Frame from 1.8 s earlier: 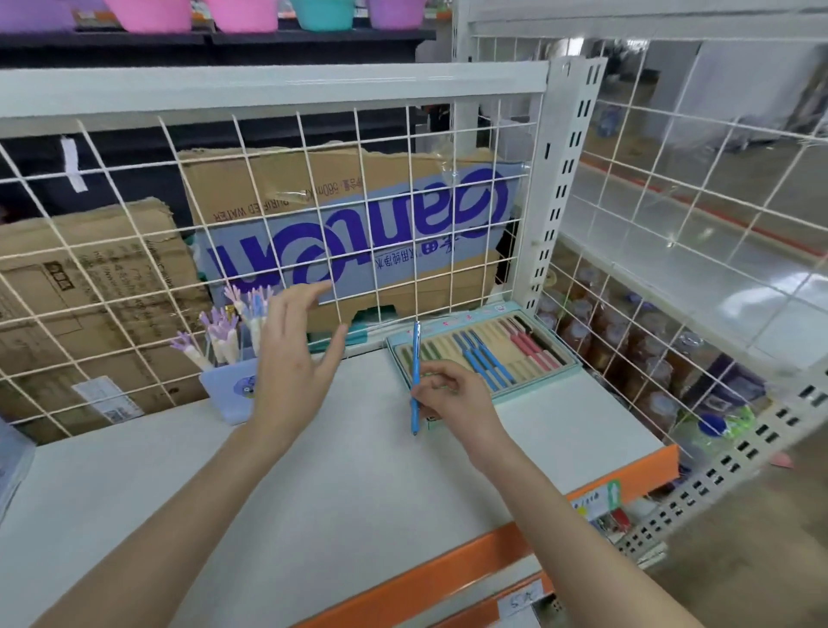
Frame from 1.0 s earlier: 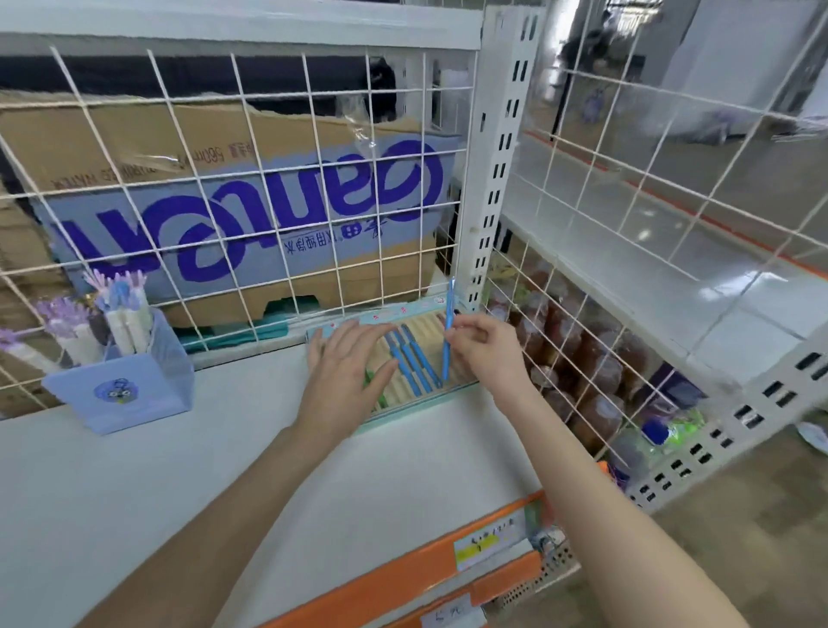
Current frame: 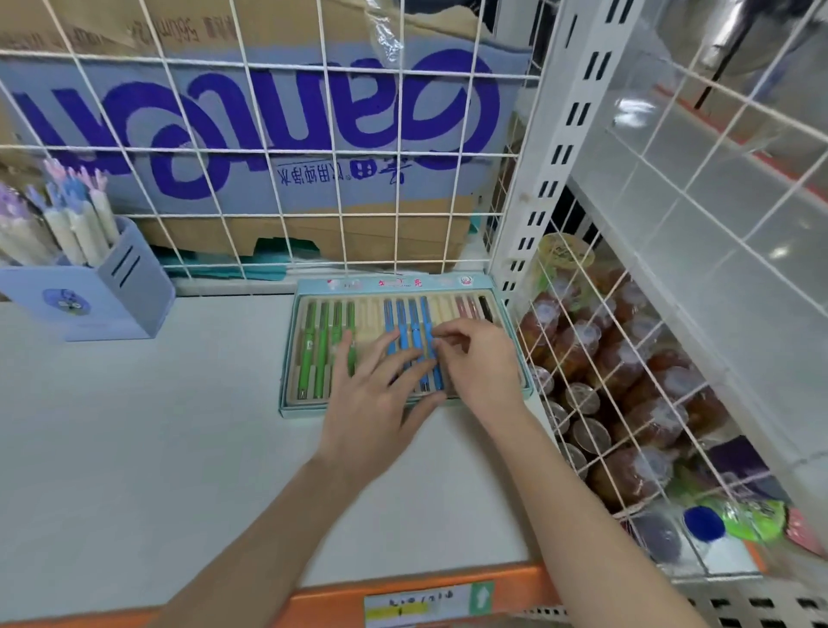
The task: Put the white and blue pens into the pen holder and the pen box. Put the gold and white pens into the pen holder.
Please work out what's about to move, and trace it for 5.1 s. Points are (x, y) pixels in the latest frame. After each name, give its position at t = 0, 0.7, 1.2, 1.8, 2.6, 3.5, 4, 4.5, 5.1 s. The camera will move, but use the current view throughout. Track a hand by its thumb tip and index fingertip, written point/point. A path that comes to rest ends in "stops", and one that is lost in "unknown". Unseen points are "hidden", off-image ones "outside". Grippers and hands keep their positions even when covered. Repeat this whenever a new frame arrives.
left hand: (440, 386)/(424, 363) (443, 395)/(428, 368) (444, 392)/(431, 368) (443, 394)/(427, 367) outside unknown
right hand: (437, 339)/(430, 331) (452, 308)/(421, 288) (449, 309)/(420, 288) (449, 311)/(419, 288) outside unknown

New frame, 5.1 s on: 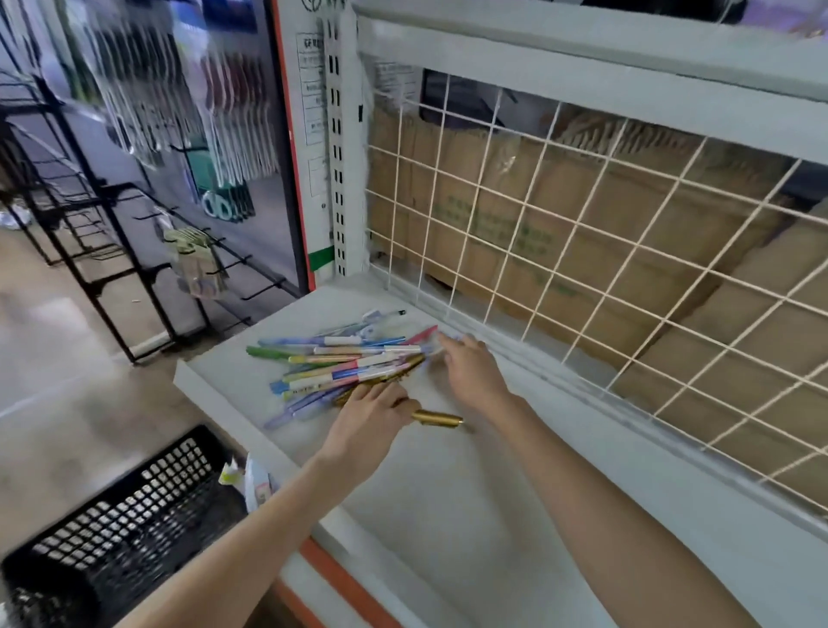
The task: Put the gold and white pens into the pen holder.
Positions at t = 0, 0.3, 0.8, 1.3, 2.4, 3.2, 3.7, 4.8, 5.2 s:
gold pen: (419, 416) (394, 380) (416, 364) (666, 458) hidden hidden hidden outside outside
white pen with lavender-blue top: (395, 350) (395, 350) (511, 396) (780, 535) hidden hidden hidden hidden hidden
left hand: (400, 446)/(415, 428) (375, 392)/(385, 374) (415, 374)/(421, 363) (665, 457)/(674, 441) unknown
right hand: (451, 357)/(434, 330) (438, 351)/(433, 352) (498, 379)/(495, 356) (795, 511)/(809, 459) unknown

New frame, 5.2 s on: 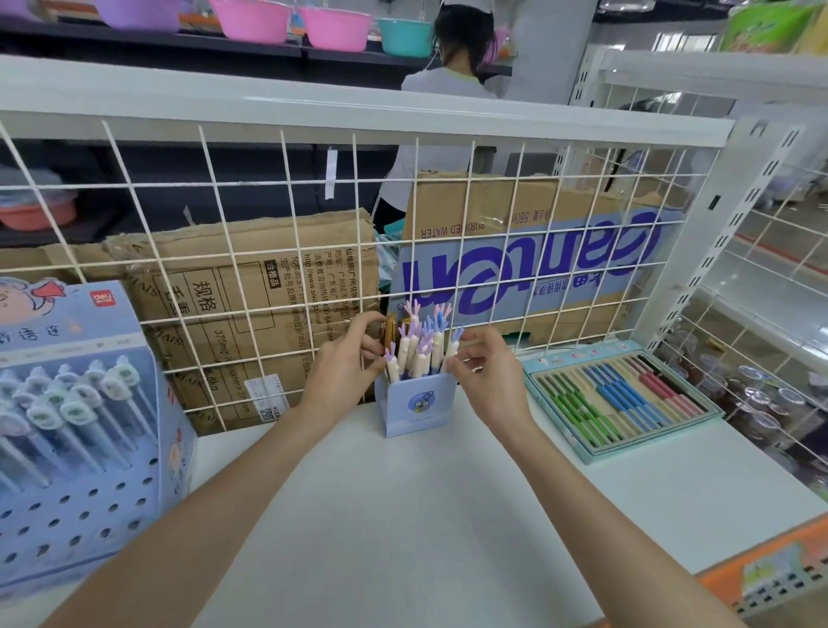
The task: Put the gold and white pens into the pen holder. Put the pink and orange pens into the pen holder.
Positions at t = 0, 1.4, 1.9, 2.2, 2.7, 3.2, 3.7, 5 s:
left hand: (384, 361)/(382, 315) (333, 397)/(333, 362) outside/(54, 627) outside unknown
right hand: (450, 355)/(461, 335) (424, 418)/(410, 378) outside/(142, 560) outside unknown

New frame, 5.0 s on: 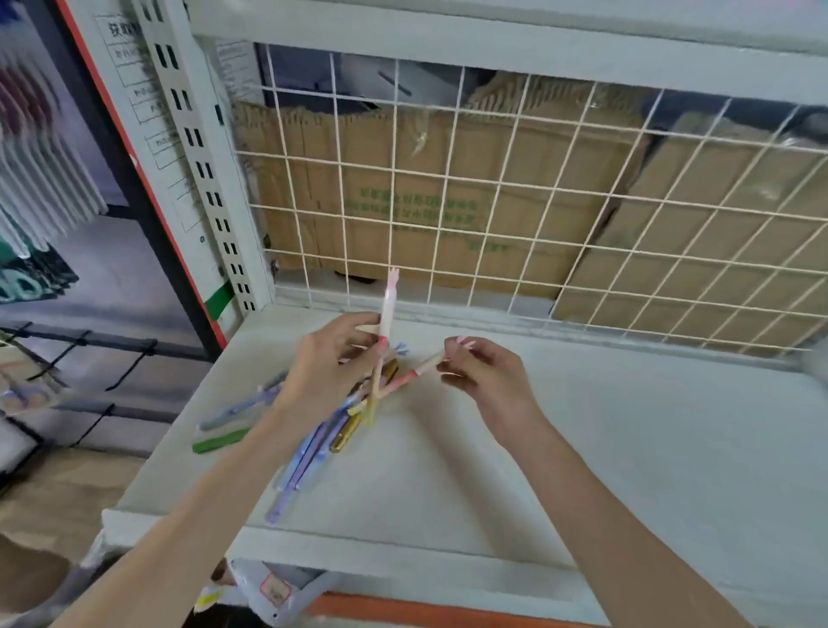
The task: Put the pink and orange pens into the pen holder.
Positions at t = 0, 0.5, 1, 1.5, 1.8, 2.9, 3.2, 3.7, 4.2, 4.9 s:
pink and yellow pen with white cap: (382, 343) (577, 388) outside outside outside outside outside outside outside outside
pink and orange pen with white cap: (409, 377) (645, 409) outside outside outside outside outside outside outside hidden
left hand: (385, 345)/(386, 323) (582, 382)/(584, 363) outside outside outside outside outside outside outside outside
right hand: (445, 350)/(449, 354) (697, 367)/(682, 370) outside outside outside outside outside outside outside outside

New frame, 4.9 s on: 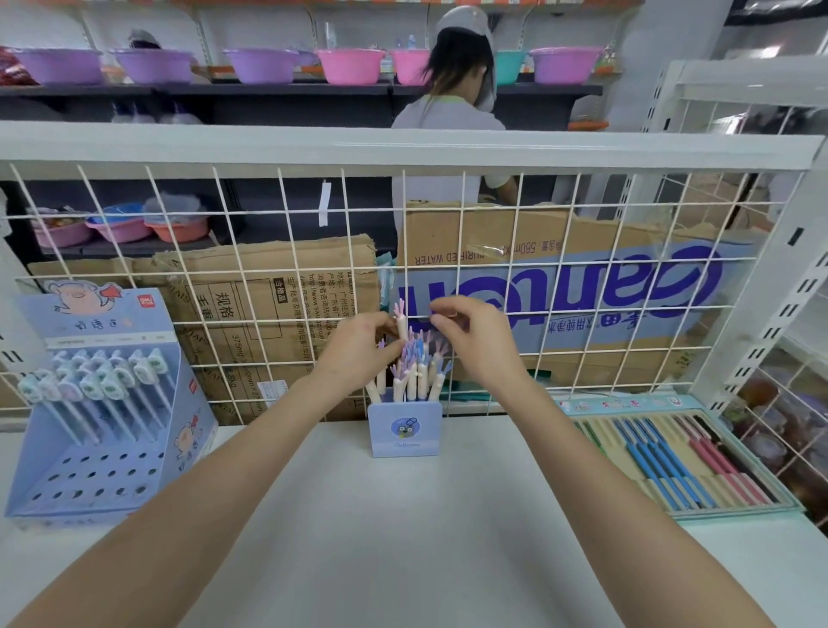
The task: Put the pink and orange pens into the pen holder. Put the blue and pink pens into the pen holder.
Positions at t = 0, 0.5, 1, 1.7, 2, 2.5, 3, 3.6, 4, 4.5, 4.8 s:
pink and yellow pen with white cap: (402, 334) (418, 337) (410, 355) hidden hidden hidden hidden hidden hidden hidden hidden
left hand: (401, 341)/(403, 331) (398, 335)/(397, 305) (385, 397)/(386, 363) (304, 429)/(299, 377) (53, 568)/(59, 514) outside outside outside outside outside outside
right hand: (437, 315)/(429, 301) (420, 310)/(419, 303) (428, 325)/(420, 323) (354, 345)/(333, 315) (136, 524)/(136, 464) outside outside outside outside outside outside

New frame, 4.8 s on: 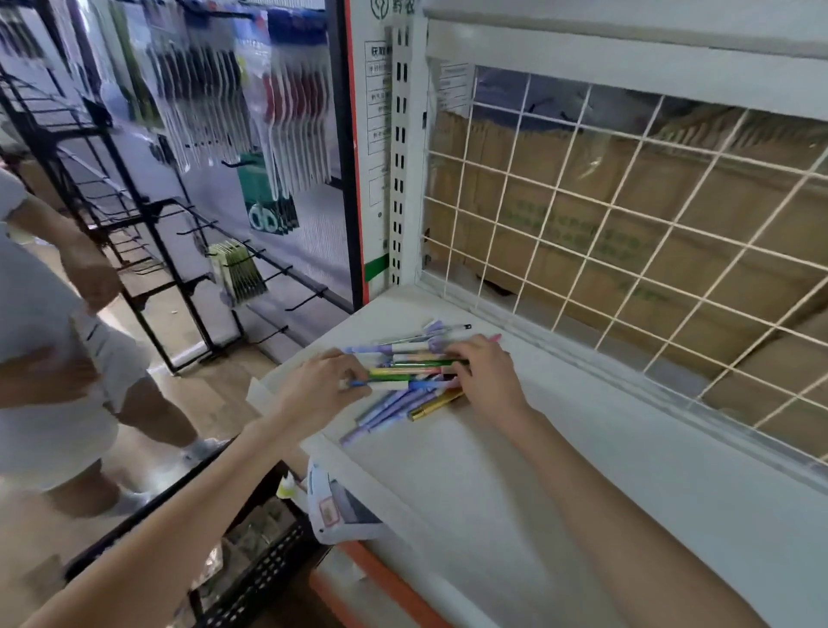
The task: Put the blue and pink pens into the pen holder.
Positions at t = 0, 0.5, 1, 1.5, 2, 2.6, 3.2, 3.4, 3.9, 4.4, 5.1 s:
blue and pink pen with white cap: (401, 385) (393, 351) (396, 349) (440, 356) (687, 478) hidden hidden hidden hidden hidden hidden
pink and orange pen with white cap: hidden (424, 374) (434, 376) (499, 362) (827, 556) hidden hidden hidden hidden hidden hidden
left hand: (367, 387)/(363, 382) (355, 329)/(354, 324) (379, 302)/(376, 292) (438, 318)/(441, 305) (715, 429)/(723, 413) unknown
right hand: (458, 362)/(441, 347) (464, 374)/(469, 359) (469, 372)/(468, 363) (540, 358)/(543, 341) outside unknown

